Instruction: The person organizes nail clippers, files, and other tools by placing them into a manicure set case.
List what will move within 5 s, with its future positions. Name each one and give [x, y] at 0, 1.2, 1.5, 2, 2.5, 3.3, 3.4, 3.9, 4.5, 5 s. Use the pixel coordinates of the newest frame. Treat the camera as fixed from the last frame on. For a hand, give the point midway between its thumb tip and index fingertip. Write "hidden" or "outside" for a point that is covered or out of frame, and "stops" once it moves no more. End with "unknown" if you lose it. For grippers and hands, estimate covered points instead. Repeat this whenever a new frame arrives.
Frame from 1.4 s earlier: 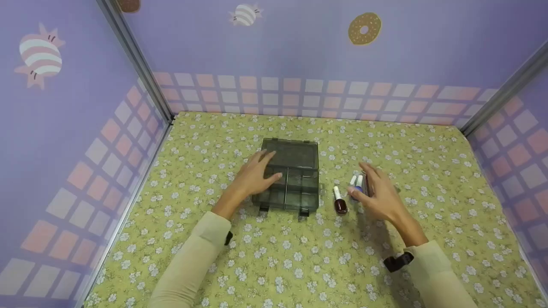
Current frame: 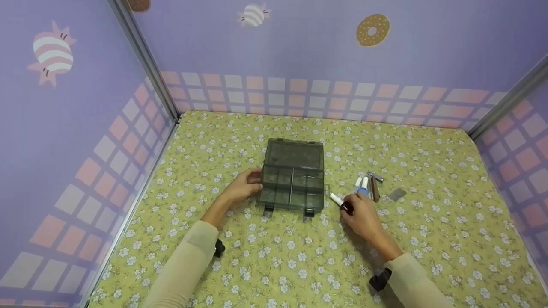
dark red nail polish bottle with white cap: [342, 204] [296, 180] [281, 187] [274, 193] [274, 198] stops
blue nail polish bottle with white cap: [364, 187] [364, 187] [364, 187] [364, 187] [364, 187] [364, 187] [364, 187] [362, 190] [354, 191] [352, 191]
right hand: [339, 202] [293, 180] [279, 186] [272, 191] [277, 189] [349, 181] [354, 181] [359, 186] [354, 190] [350, 189]

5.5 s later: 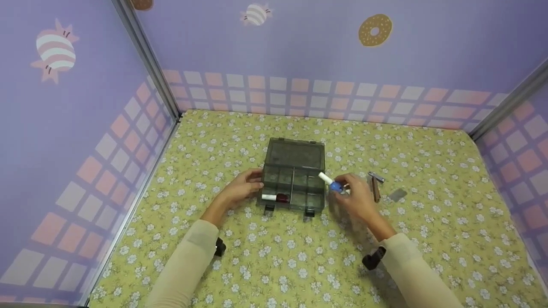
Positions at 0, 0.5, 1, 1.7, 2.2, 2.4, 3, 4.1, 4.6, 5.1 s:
blue nail polish bottle with white cap: [331, 183] [296, 182] [279, 187] [278, 187] [275, 188] stops
right hand: [330, 183] [295, 182] [278, 186] [276, 185] [274, 185] [274, 185] [310, 181] [344, 185] stops

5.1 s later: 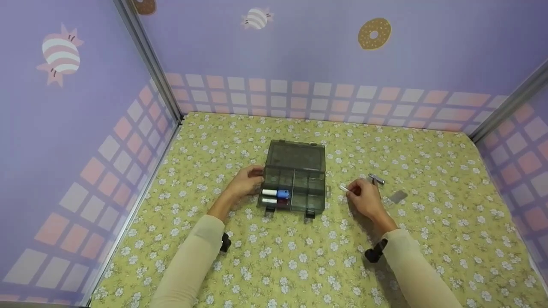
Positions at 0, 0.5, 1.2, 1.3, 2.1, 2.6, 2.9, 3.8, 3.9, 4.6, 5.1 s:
slim white-handled nail file: [347, 190] [333, 184] [302, 197] [302, 197] [302, 203] stops
right hand: [345, 187] [329, 181] [299, 193] [299, 193] [312, 186] [355, 181] [371, 182] [374, 187] [373, 187] [373, 187] [374, 181]

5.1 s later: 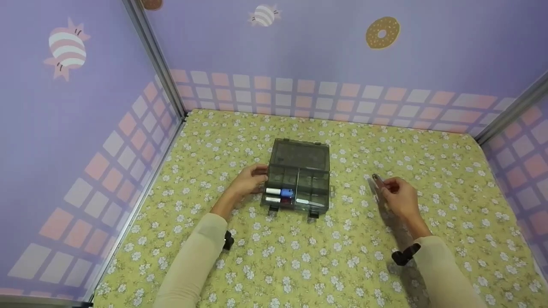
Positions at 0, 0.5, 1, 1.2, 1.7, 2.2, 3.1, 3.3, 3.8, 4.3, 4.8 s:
flat brown manicure tool: [380, 184] [363, 178] [338, 178] [330, 177] [310, 173] [292, 172] [280, 174] [281, 177] [282, 183] stops
right hand: [379, 182] [362, 175] [338, 176] [330, 174] [308, 171] [291, 170] [281, 172] [281, 173] [305, 168] [344, 166] [373, 168]

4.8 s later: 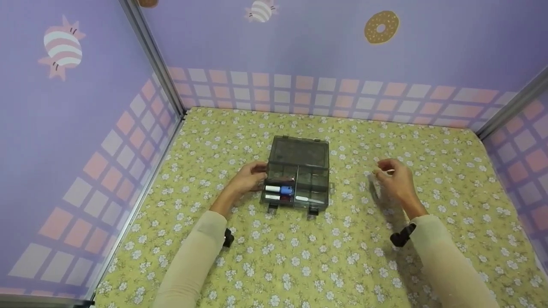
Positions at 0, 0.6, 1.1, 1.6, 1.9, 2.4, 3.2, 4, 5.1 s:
silver nail clipper: hidden [380, 176] [381, 177] [379, 178] [373, 175] [343, 169] [297, 166] [284, 172] [277, 174]
right hand: [373, 164] [377, 174] [379, 176] [378, 177] [372, 174] [342, 168] [298, 165] [283, 170] [307, 169]

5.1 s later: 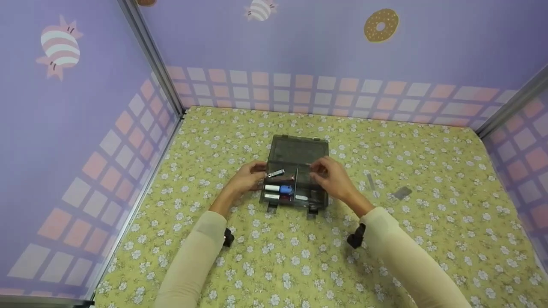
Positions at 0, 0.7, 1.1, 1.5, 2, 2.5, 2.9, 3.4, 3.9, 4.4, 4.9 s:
thin gray metal manicure tool: [371, 182] [371, 182] [371, 182] [371, 182] [370, 182] [370, 183] [359, 180] [335, 170] [315, 169] [308, 170] [306, 172]
right hand: [307, 168] [356, 170] [368, 176] [368, 179] [368, 180] [368, 182] [357, 178] [335, 169] [316, 167] [309, 169] [308, 170]

